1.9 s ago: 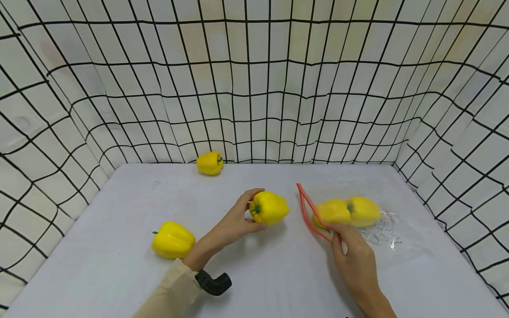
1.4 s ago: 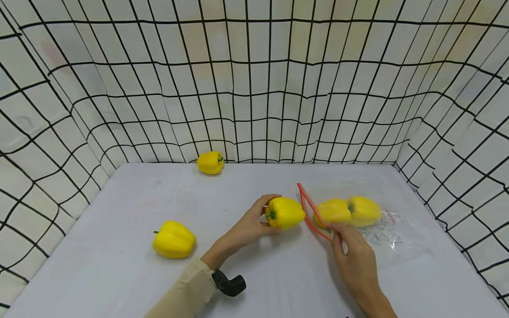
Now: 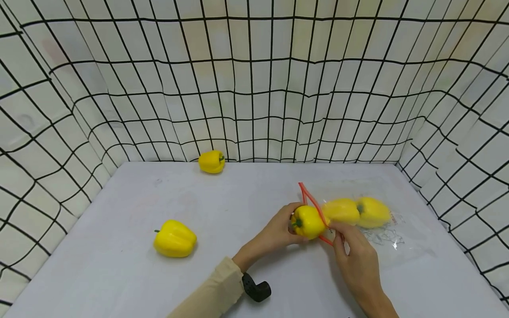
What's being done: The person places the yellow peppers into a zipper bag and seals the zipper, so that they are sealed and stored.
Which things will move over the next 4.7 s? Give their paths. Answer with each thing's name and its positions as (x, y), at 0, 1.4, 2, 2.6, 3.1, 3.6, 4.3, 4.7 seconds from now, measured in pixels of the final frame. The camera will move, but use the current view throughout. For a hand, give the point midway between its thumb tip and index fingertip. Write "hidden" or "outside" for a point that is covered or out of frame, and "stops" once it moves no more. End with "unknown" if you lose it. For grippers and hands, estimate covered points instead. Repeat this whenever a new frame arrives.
yellow bell pepper: (309, 222) (318, 215) (322, 215) (326, 211) (331, 207) stops
yellow bell pepper: (342, 213) (349, 209) (353, 210) (354, 205) (357, 201) stops
yellow bell pepper: (374, 213) (384, 216) (388, 216) stops
left hand: (298, 222) (300, 213) (300, 220) (303, 221) (302, 221) (302, 221) (301, 224) (291, 232)

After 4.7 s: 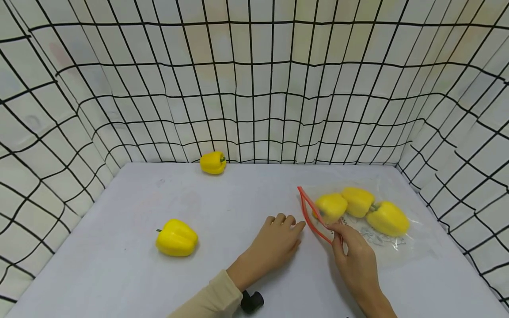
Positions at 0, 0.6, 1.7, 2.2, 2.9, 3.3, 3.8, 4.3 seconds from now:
yellow bell pepper: (177, 238) (177, 238) (177, 238) (180, 237) (176, 233) (173, 232) (168, 229) (165, 230)
left hand: (291, 232) (254, 233) (203, 228) (193, 229) (184, 229) (182, 228) (175, 224) (170, 221)

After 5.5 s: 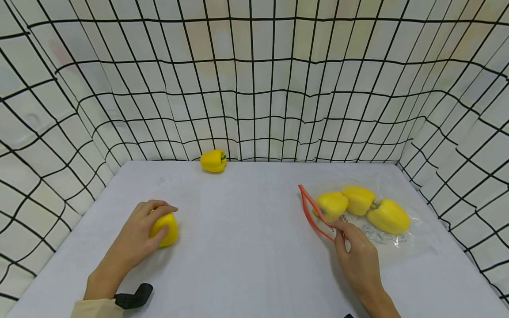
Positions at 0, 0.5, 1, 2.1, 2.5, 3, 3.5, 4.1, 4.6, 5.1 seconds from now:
yellow bell pepper: (163, 229) (173, 217) (181, 208) (230, 203) (254, 202) (269, 200) (283, 204) (296, 218) (304, 223) (309, 226)
left hand: (164, 217) (160, 203) (158, 200) (207, 201) (231, 200) (246, 200) (259, 201) (274, 212) (283, 219) (291, 222)

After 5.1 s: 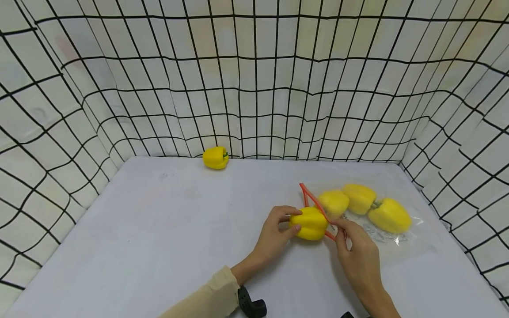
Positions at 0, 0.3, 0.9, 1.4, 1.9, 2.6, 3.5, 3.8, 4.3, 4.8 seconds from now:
yellow bell pepper: (309, 223) (315, 225) (320, 226) (320, 226) (323, 226) (326, 224) (317, 218) (313, 214) (320, 223) (325, 224)
left hand: (291, 220) (298, 222) (305, 224) (304, 225) (305, 227) (306, 224) (300, 218) (298, 215) (302, 221) (308, 220)

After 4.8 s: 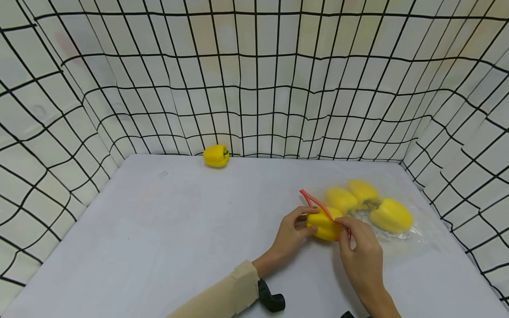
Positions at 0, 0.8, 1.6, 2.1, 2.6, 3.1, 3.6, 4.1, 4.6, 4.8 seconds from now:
yellow bell pepper: (341, 200) (347, 199) (356, 201) stops
yellow bell pepper: (325, 223) (341, 221) (359, 222) (374, 229) stops
clear zipper bag with red seal: (368, 217) (372, 218) (378, 223) (378, 227) stops
yellow bell pepper: (363, 193) (371, 193) (386, 199) stops
yellow bell pepper: (391, 216) (395, 217) (404, 228) (406, 234) stops
left hand: (308, 219) (319, 220) (323, 228) (327, 237) (324, 236) (310, 221) (299, 209) (277, 192) (253, 178) (249, 174)
right hand: (330, 223) (329, 224) (329, 223) (328, 225) (329, 224) (324, 227) (319, 229) stops

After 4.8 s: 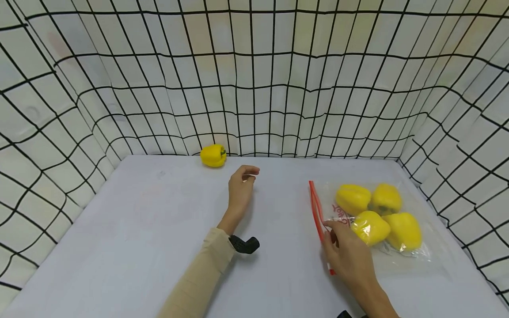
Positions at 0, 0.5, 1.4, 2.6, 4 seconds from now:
left hand: (246, 173) (234, 162) (206, 149) (212, 152) (201, 147)

